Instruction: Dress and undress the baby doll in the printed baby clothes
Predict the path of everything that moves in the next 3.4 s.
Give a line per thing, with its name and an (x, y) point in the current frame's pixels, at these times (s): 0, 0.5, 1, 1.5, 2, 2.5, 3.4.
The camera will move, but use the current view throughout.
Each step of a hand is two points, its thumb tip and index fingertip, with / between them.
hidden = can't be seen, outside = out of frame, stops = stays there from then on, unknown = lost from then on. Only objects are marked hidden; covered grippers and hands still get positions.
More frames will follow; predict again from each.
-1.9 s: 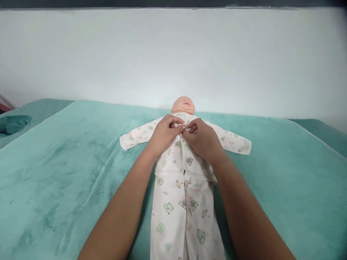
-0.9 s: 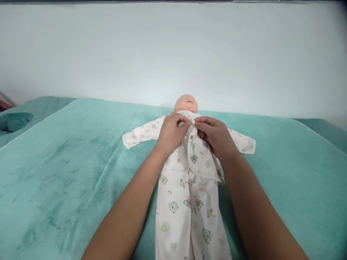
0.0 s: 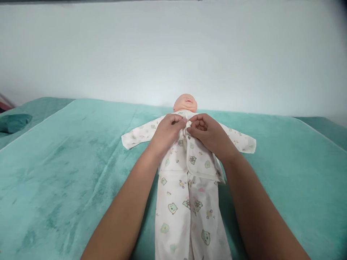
left hand: (188, 120)/(186, 127) (186, 138)/(188, 139) (196, 139)/(192, 148) (192, 138)/(190, 144) (195, 137)/(191, 145) (199, 139)/(190, 146) (190, 145)/(192, 138)
right hand: (188, 130)/(190, 124) (189, 147)/(198, 150) (200, 136)/(200, 139) (197, 137)/(195, 138) (196, 138)/(195, 136) (191, 146)/(194, 142) (189, 151)/(191, 142)

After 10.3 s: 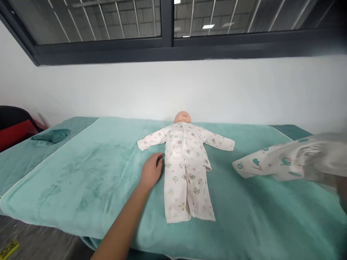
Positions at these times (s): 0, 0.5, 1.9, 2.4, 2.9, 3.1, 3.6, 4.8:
printed baby pants: (187, 192) (187, 192) (187, 192) (190, 193) (189, 185) (188, 186) (188, 186) (186, 190)
left hand: (161, 160)/(164, 156) (154, 156)/(154, 149) (144, 151)/(144, 144) (186, 223)/(177, 198) (177, 212)/(178, 190) (174, 211)/(175, 191) (179, 213)/(174, 194) (181, 125)/(185, 122)

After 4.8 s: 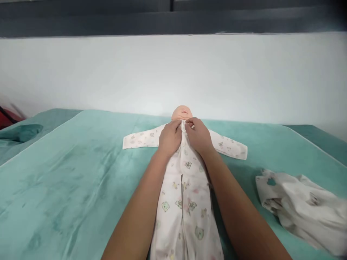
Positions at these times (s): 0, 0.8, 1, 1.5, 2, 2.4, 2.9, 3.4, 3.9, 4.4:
left hand: (178, 126)/(184, 121) (177, 127)/(180, 121) (177, 127)/(181, 122) (178, 127)/(182, 122) (177, 127)/(183, 120) (177, 127)/(183, 120) (177, 128)/(183, 121) (176, 133)/(180, 132) (179, 133)/(182, 130) (177, 133)/(183, 127)
right hand: (186, 125)/(184, 123) (186, 124)/(181, 121) (187, 124)/(182, 122) (186, 126)/(180, 122) (186, 123)/(185, 123) (185, 123)/(185, 122) (186, 124)/(185, 120) (184, 120)/(189, 130) (183, 124)/(183, 126) (182, 129)/(182, 126)

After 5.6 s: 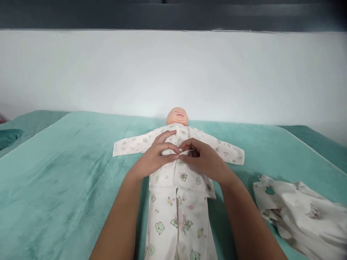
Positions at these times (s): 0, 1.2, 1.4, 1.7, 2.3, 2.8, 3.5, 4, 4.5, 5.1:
printed baby shirt: (180, 162) (186, 164) (185, 164) (185, 164) (184, 165) (184, 165) (199, 161) (208, 162) (209, 168) (206, 166)
left hand: (179, 156)/(181, 157) (178, 150)/(171, 156) (179, 148)/(176, 146) (172, 149)/(175, 138) (166, 148)/(169, 136) (171, 146)/(170, 136) (132, 150)/(137, 136) (157, 140)/(162, 134) (149, 140)/(153, 133) (143, 141)/(147, 135)
right hand: (182, 156)/(181, 152) (200, 142)/(199, 147) (200, 143)/(200, 144) (196, 153)/(197, 136) (196, 154)/(193, 135) (187, 154)/(186, 136) (211, 141)/(210, 139) (220, 149)/(220, 141) (199, 148)/(192, 139) (191, 135)/(187, 127)

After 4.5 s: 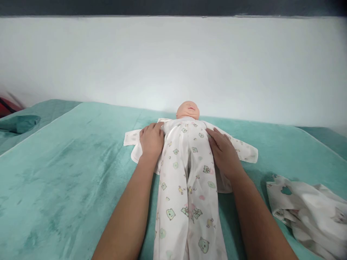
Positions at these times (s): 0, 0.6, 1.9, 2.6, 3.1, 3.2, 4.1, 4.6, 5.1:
printed baby shirt: (221, 162) (218, 160) (158, 153) (156, 152) (224, 165) (225, 164) (212, 153) (236, 158) (236, 158)
printed baby pants: (189, 194) (189, 194) (189, 194) (189, 194) (189, 194) (189, 194) (189, 194) (189, 194) (174, 193)
baby doll: (188, 110) (188, 110) (196, 111) (193, 111) (194, 111) (193, 111) (165, 103) (174, 110) (174, 110)
left hand: (159, 130)/(164, 124) (153, 131)/(157, 127) (154, 133)/(155, 124) (152, 135)/(153, 125) (219, 139)/(216, 140) (218, 141)/(216, 138) (191, 116)/(193, 112) (168, 124)/(166, 119) (171, 133)/(165, 133)
right hand: (211, 142)/(204, 132) (205, 128)/(200, 120) (161, 129)/(166, 127) (221, 141)/(217, 132) (221, 135)/(218, 130) (221, 135)/(218, 129) (235, 138)/(236, 129) (199, 136)/(197, 125) (191, 136)/(192, 126)

